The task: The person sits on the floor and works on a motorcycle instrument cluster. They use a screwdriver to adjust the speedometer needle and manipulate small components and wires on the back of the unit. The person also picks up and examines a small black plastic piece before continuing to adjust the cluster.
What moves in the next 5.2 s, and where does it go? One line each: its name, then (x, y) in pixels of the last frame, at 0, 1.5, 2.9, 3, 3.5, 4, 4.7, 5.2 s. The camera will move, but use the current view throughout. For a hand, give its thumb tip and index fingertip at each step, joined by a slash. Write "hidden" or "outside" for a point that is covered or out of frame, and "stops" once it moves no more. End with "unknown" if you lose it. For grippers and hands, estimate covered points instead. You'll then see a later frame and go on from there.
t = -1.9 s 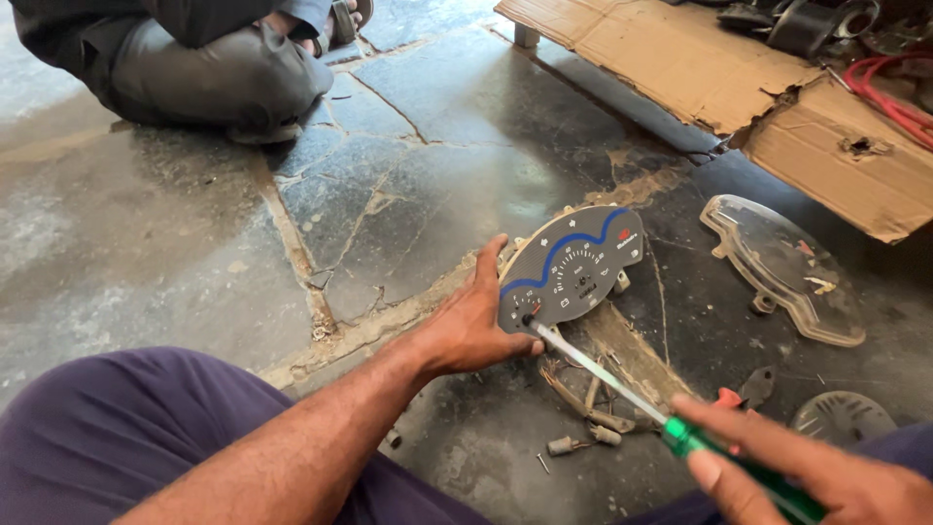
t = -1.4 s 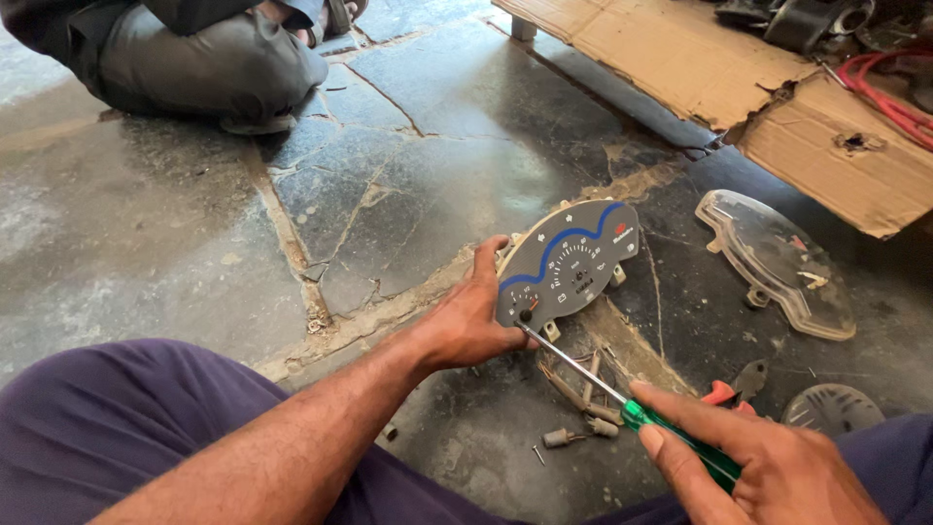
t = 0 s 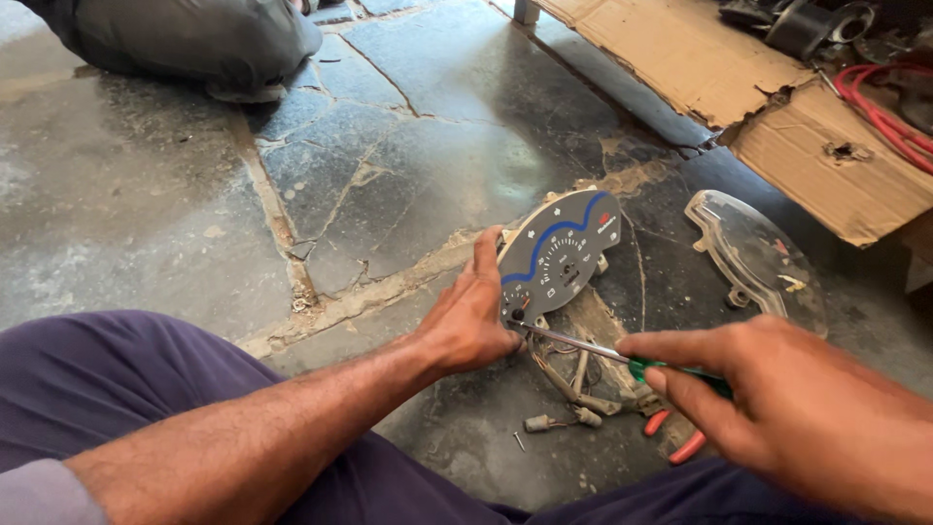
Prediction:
green-handled screwdriver: (634, 363) (641, 415) (691, 340) (704, 345) (663, 336) (646, 331) (640, 325) (648, 326)
left hand: (521, 342)/(489, 221) (521, 338)/(484, 213) (494, 333)/(505, 281) (496, 333)/(505, 274) (495, 334)/(504, 279) (497, 337)/(504, 267) (483, 214)/(522, 246) (491, 226)/(523, 260)
right hand: (664, 390)/(631, 350) (639, 431)/(633, 411) (723, 360)/(752, 337) (762, 359)/(813, 338) (716, 347)/(774, 326) (696, 346)/(747, 324) (687, 334)/(723, 305) (687, 376)/(640, 310)

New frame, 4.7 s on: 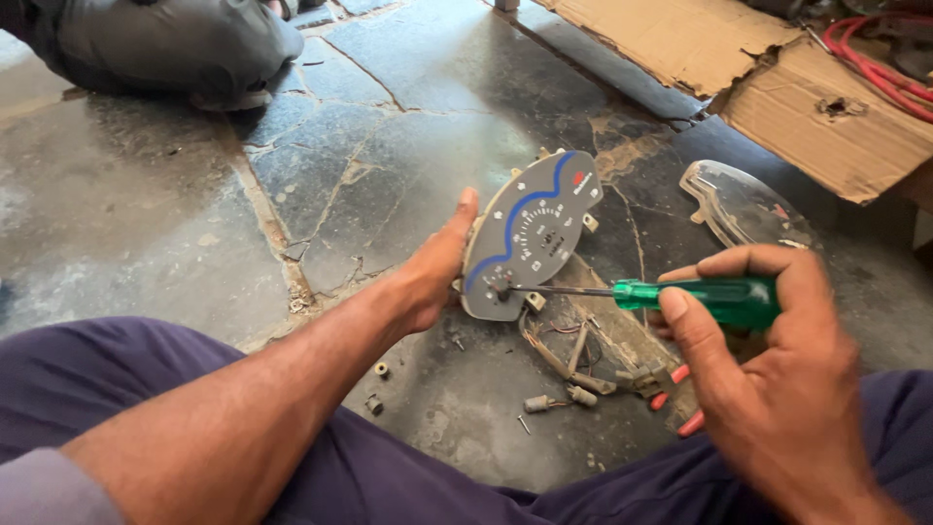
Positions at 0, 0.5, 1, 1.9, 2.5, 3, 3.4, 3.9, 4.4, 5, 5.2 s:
green-handled screwdriver: (630, 295) (640, 297) (639, 279) (644, 274) (634, 276) (643, 272) (641, 277) (655, 305) (701, 278) (669, 288) (663, 286)
left hand: (471, 197)/(513, 228) (480, 209)/(515, 242) (482, 209)/(514, 237) (482, 207)/(512, 236) (480, 203)/(513, 229) (482, 206)/(514, 235) (484, 205)/(516, 234) (483, 203)/(510, 239) (489, 253)/(505, 240) (483, 268)/(507, 241) (486, 267)/(507, 242)
right hand: (677, 300)/(712, 268) (680, 344)/(632, 282) (745, 288)/(632, 284) (680, 305)/(662, 270) (657, 304)/(598, 272) (646, 290)/(638, 271) (710, 303)/(604, 268) (666, 327)/(649, 300) (699, 278)/(698, 283) (660, 286)/(655, 291) (656, 288)/(650, 291)

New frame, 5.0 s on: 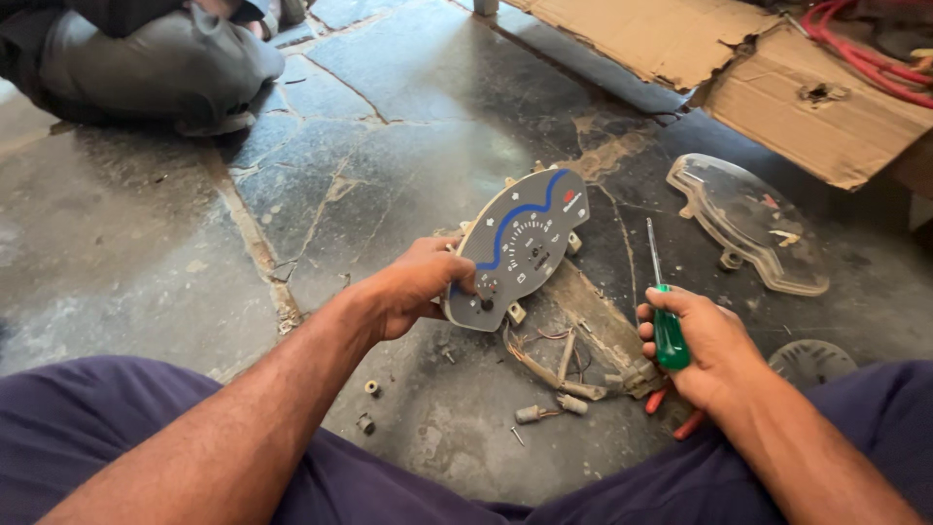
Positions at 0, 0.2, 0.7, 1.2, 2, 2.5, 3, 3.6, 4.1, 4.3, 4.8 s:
left hand: (468, 288)/(493, 257) (471, 286)/(492, 258) (475, 283)/(491, 260) (477, 281)/(488, 265) (483, 271)/(490, 260) (480, 282)/(490, 262) (488, 287)/(490, 263) (498, 273)/(460, 237) (477, 328)/(504, 229) (454, 355)/(515, 262) (454, 342)/(500, 284)
right hand: (652, 292)/(648, 296) (648, 293)/(642, 297) (648, 294)/(643, 297) (647, 293)/(641, 296) (643, 303)/(643, 296) (642, 305)/(663, 290) (641, 304)/(647, 299) (641, 302)/(650, 297) (642, 299)/(648, 299) (642, 299)/(649, 298) (644, 326)/(680, 282)

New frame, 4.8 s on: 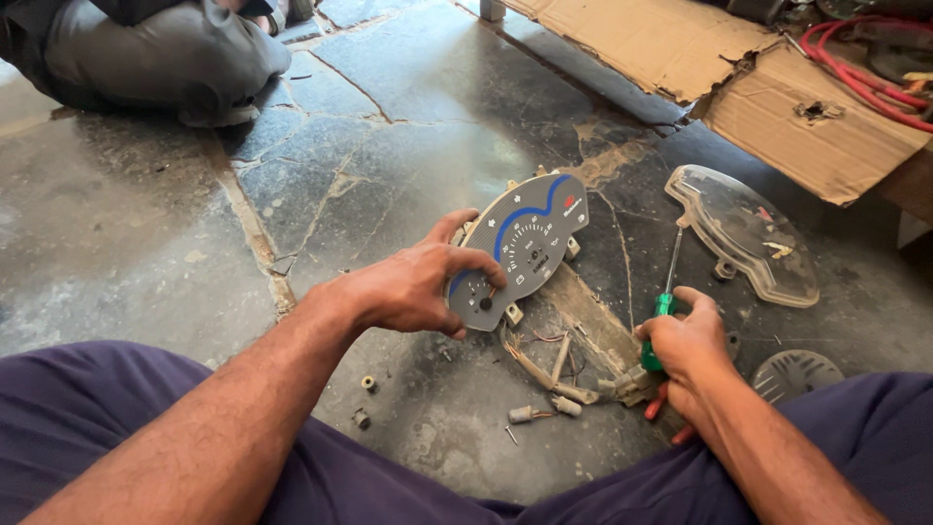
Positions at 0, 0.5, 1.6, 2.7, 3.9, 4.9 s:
left hand: (455, 341)/(503, 285) (458, 342)/(499, 285) (444, 211)/(456, 259) (438, 245)/(450, 232) (467, 219)/(489, 263) (469, 217)/(491, 260)
right hand: (643, 331)/(679, 289) (641, 324)/(688, 283) (559, 312)/(558, 299) (561, 298)/(563, 290) (527, 314)/(529, 301) (531, 307)/(537, 296)

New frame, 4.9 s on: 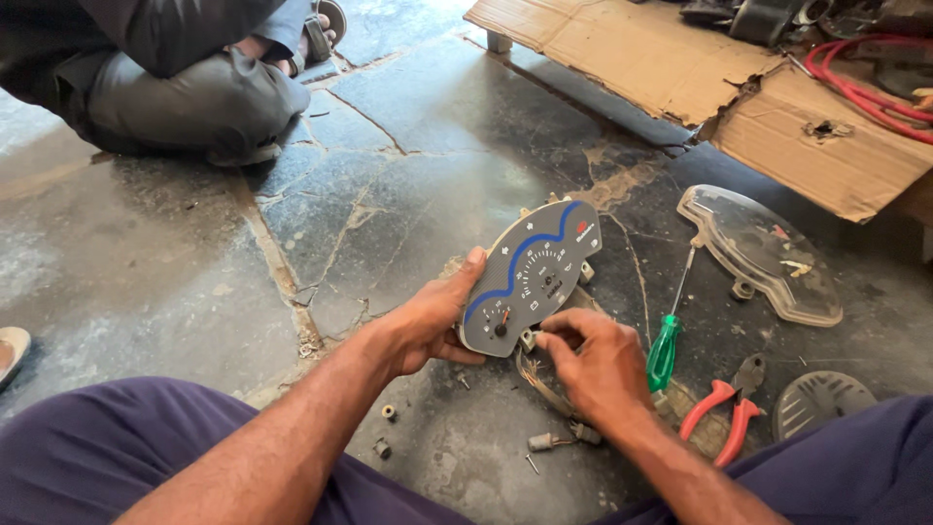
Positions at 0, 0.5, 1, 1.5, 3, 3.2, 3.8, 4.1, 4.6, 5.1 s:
green-handled screwdriver: (671, 322) (671, 322) (678, 296) (700, 273) (751, 292) (740, 289) (698, 294) stops
left hand: (478, 251)/(502, 290) (478, 253)/(500, 291) (469, 245)/(494, 288) (516, 289)/(459, 236) (468, 367)/(509, 309) (467, 366)/(509, 312) (477, 366)/(505, 259) (487, 366)/(468, 227) (480, 369)/(469, 237) (481, 370)/(472, 236)
right hand: (542, 337)/(548, 325) (539, 337)/(546, 326) (623, 351)/(665, 305) (717, 282)/(741, 263) (817, 298)/(827, 311) (795, 300)/(795, 305) (722, 281)/(745, 270) (509, 349)/(511, 313) (500, 353)/(496, 329) (503, 352)/(495, 325)

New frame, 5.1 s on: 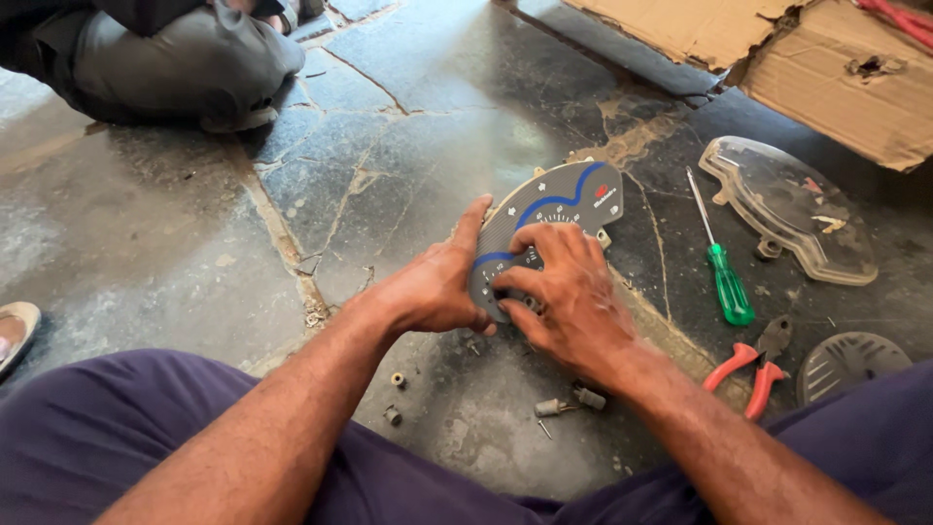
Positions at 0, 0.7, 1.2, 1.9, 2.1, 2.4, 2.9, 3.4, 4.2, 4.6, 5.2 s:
grey instrument cluster with blue stripe: (544, 233) (545, 223) (545, 224) (545, 226) (547, 228) (546, 227) (544, 234) (533, 227) (516, 216) stops
left hand: (488, 331)/(477, 192) (489, 297)/(465, 205) (493, 288)/(476, 208) (491, 282)/(475, 211) (492, 283)/(480, 214) (491, 282)/(480, 218) (490, 255)/(478, 223) (476, 231)/(491, 238) (469, 213)/(489, 235) stops
right hand: (510, 312)/(501, 285) (507, 310)/(518, 262) (508, 318)/(512, 263) (508, 315)/(515, 259) (509, 316)/(514, 258) (509, 316)/(514, 258) (564, 276)/(577, 249) (545, 333)/(537, 315) (511, 333)/(520, 325) (498, 340)/(502, 332) (515, 327)/(515, 313)

